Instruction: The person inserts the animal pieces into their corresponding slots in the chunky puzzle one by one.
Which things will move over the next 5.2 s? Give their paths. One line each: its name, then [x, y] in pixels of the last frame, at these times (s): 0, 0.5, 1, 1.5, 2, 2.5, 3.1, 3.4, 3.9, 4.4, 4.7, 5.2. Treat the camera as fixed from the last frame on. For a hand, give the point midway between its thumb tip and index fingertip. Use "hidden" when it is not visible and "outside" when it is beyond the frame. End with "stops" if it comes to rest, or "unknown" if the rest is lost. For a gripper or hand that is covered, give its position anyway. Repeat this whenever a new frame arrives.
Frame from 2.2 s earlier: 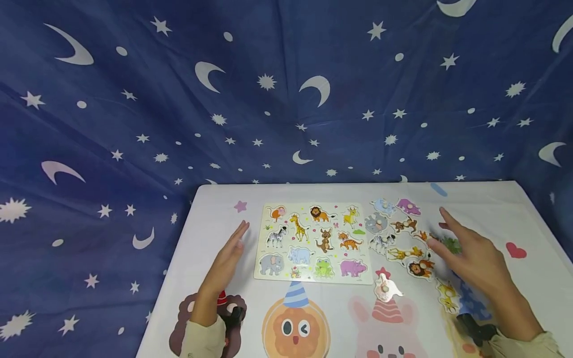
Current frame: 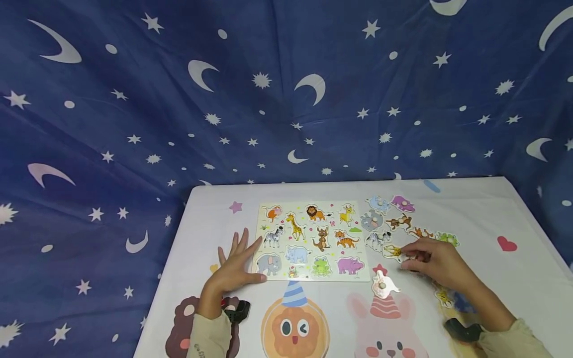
monkey puzzle piece: [383, 285] [383, 285] [381, 286] [382, 284] [382, 278] [383, 275] [382, 262] [368, 250] [326, 230] [288, 220] [277, 215] [272, 213]
right hand: [399, 259] [379, 277] [380, 287] [381, 286] [383, 277] [381, 274] [382, 262] [368, 250] [325, 228] [287, 219] [278, 216] [272, 210]

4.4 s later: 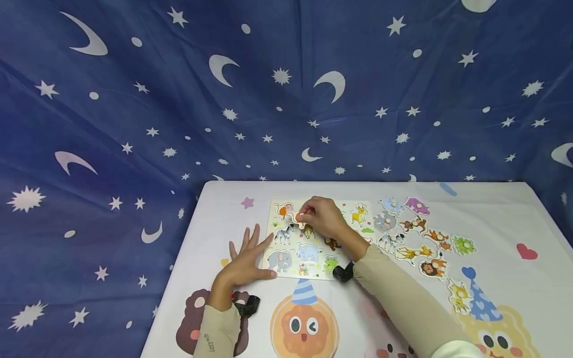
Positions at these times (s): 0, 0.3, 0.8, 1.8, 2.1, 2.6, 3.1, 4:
monkey puzzle piece: [300, 218] [289, 213] [284, 210] stops
right hand: [299, 217] [290, 213] [284, 207] [283, 208] [282, 210] [283, 211] [285, 203] [376, 189]

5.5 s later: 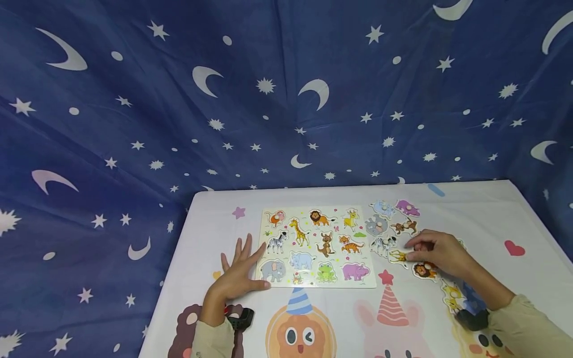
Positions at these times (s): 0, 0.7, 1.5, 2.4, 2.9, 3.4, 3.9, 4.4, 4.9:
giraffe puzzle piece: [402, 257] [402, 258] [400, 264] [392, 259] [351, 249] [323, 237] [306, 234] [301, 232] [299, 233]
right hand: [405, 251] [406, 257] [399, 262] [389, 258] [347, 249] [319, 236] [303, 232] [297, 229] [295, 229]

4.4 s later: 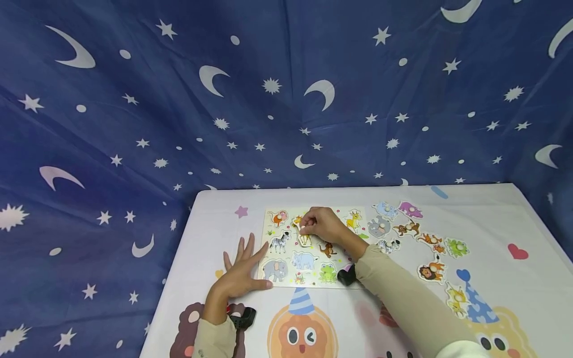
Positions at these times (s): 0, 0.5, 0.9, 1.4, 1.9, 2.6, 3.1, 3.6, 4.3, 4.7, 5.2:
right hand: [300, 230] [297, 230] [298, 230] [298, 231] [297, 232] [300, 225] [325, 215] [371, 219] [426, 246] [428, 262] [431, 268]

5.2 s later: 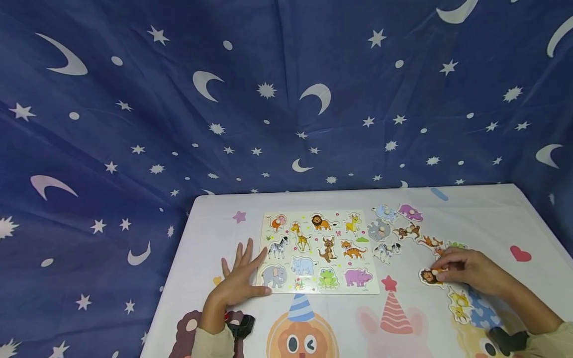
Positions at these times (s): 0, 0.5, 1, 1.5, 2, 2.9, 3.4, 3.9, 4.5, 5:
lion puzzle piece: [432, 276] [433, 278] [427, 273] [405, 258] [377, 247] [337, 226] [323, 224] stops
right hand: [432, 272] [429, 275] [425, 270] [405, 259] [378, 248] [335, 228] [323, 226] stops

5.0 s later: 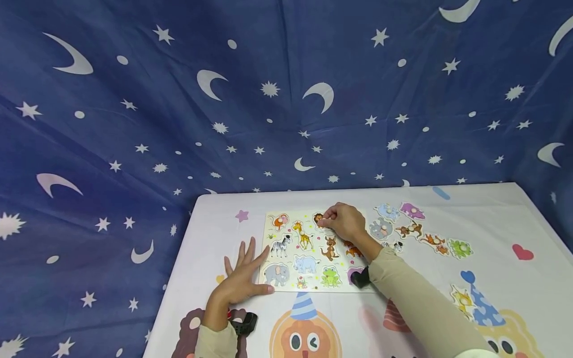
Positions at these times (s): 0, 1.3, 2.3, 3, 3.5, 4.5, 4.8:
right hand: [321, 223] [328, 217] [399, 220] [444, 264] [456, 287] [459, 300] [450, 295]

